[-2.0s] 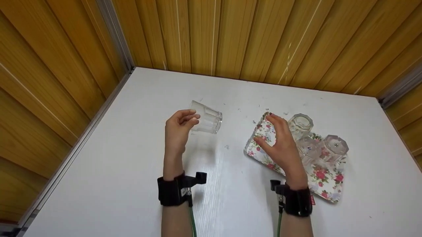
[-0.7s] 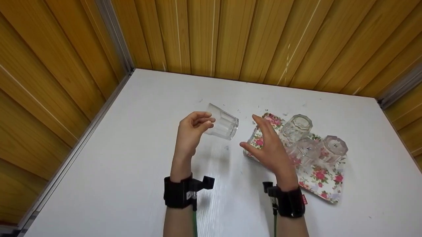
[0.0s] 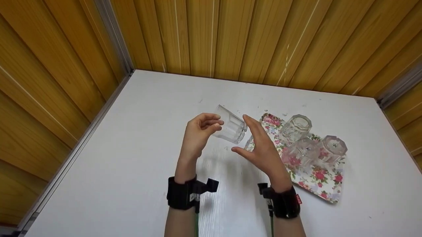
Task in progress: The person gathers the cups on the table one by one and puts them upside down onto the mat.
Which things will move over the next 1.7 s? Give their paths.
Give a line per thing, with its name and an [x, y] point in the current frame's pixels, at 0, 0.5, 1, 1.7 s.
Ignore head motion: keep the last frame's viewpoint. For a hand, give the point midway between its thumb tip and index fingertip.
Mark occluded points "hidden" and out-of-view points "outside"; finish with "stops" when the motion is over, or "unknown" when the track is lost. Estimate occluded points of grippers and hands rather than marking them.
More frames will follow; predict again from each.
clear faceted glass cup: [230, 125] [234, 127] [235, 127] [238, 128]

